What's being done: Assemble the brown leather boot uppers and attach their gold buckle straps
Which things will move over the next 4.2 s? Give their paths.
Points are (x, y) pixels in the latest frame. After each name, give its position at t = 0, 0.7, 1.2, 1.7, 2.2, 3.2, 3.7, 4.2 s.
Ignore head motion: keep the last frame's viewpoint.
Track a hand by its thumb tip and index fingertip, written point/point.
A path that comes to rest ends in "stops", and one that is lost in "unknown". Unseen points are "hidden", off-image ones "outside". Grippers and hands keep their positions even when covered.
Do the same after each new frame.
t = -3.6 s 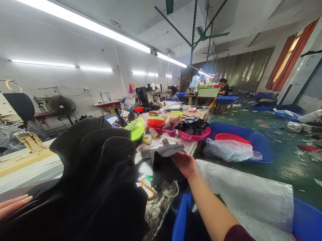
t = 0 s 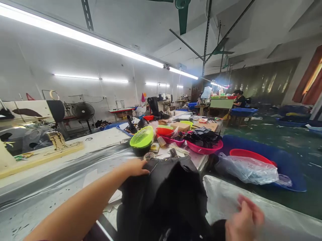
stack of black fabric linings: (164, 197) (162, 192) (155, 196) (169, 236) stops
black fabric lining piece: hidden hidden hidden (179, 189) (89, 215) hidden hidden hidden
left hand: (149, 172)/(147, 163) (153, 206)/(161, 187) (170, 205)/(176, 188) (167, 174)/(171, 166) (17, 223)/(29, 195) unknown
right hand: (239, 193)/(235, 187) (174, 163)/(175, 159) (197, 208)/(188, 199) (201, 205)/(194, 201) (124, 195)/(129, 169) unknown

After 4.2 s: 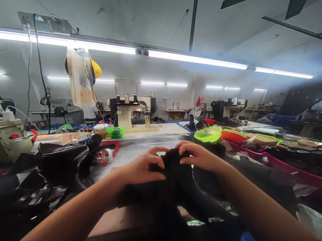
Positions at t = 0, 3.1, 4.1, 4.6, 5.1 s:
black fabric lining piece: (174, 184) (155, 180) (143, 195) (200, 204) (178, 177)
left hand: (164, 177)/(161, 174) (134, 175)/(134, 173) (153, 163)/(163, 171) (203, 218)/(205, 201) (165, 168)/(166, 162)
right hand: (179, 162)/(183, 160) (157, 161)/(155, 161) unknown

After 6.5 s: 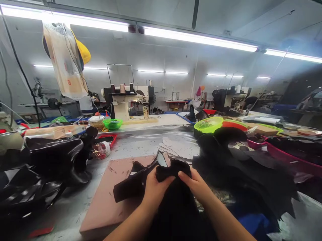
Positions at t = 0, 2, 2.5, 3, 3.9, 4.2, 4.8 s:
black fabric lining piece: (175, 197) (185, 180) (151, 177) (144, 166) (102, 205) (132, 197) (163, 174)
dark brown leather boot upper: (137, 182) hidden (110, 189) (114, 189) (109, 182) (112, 169) (149, 168)
right hand: (177, 170)/(171, 167) (182, 173)/(177, 173) (133, 183)/(128, 180) (136, 180)/(126, 169) (106, 220)/(104, 225) (146, 200)/(139, 200) (169, 177)/(173, 179)

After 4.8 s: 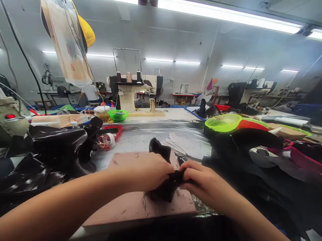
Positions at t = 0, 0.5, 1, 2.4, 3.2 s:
black fabric lining piece: (174, 179) (169, 173) (170, 169) (174, 171) (192, 178)
dark brown leather boot upper: (164, 181) (161, 183) (160, 182) (170, 185) (177, 200)
left hand: (164, 176)/(163, 182) (160, 178)/(158, 177) (165, 174)/(164, 174) (172, 172)/(174, 175) (188, 187)/(183, 178)
right hand: (182, 184)/(186, 187) (175, 173)/(181, 178) (174, 171)/(179, 176) (177, 177)/(187, 171) (198, 187)/(202, 189)

